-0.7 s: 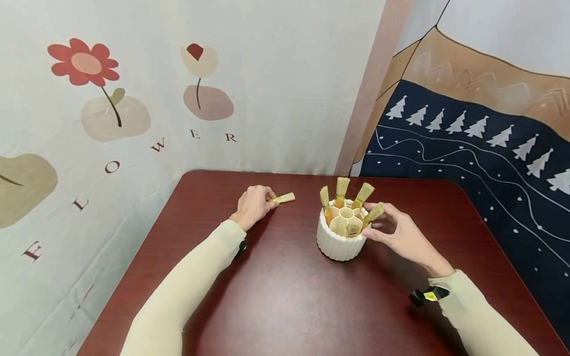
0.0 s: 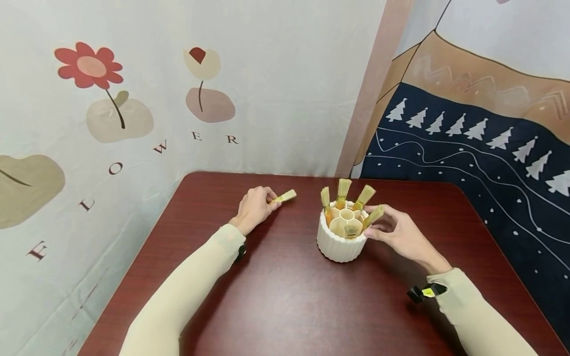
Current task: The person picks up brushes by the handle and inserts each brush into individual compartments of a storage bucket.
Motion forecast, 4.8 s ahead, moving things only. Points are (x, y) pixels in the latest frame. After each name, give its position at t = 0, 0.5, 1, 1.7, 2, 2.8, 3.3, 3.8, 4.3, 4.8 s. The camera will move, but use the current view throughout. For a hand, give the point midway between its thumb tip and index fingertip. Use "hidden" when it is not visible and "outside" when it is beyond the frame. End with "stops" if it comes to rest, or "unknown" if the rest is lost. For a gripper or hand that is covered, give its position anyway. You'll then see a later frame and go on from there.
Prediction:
small paintbrush with orange handle: (280, 199) (281, 195) (285, 193) (293, 192) (295, 193) (298, 194) stops
left hand: (270, 202) (272, 199) (276, 198) (284, 196) (286, 197) (289, 198) (293, 197) (294, 196) stops

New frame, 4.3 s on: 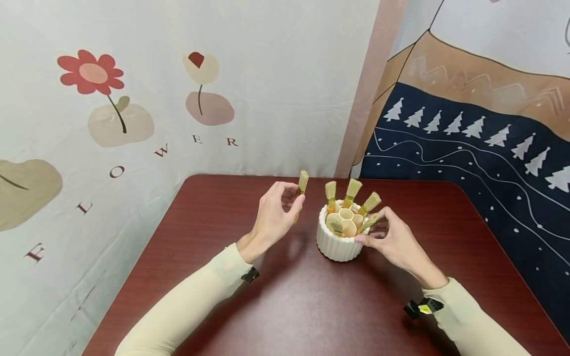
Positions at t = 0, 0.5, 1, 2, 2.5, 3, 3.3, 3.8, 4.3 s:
small paintbrush with orange handle: (301, 192) (301, 193) (303, 191) (310, 196) (317, 203) (323, 210) (325, 212) stops
left hand: (293, 194) (293, 193) (295, 189) (301, 193) (308, 202) (314, 211) (316, 214) (316, 218) (316, 219)

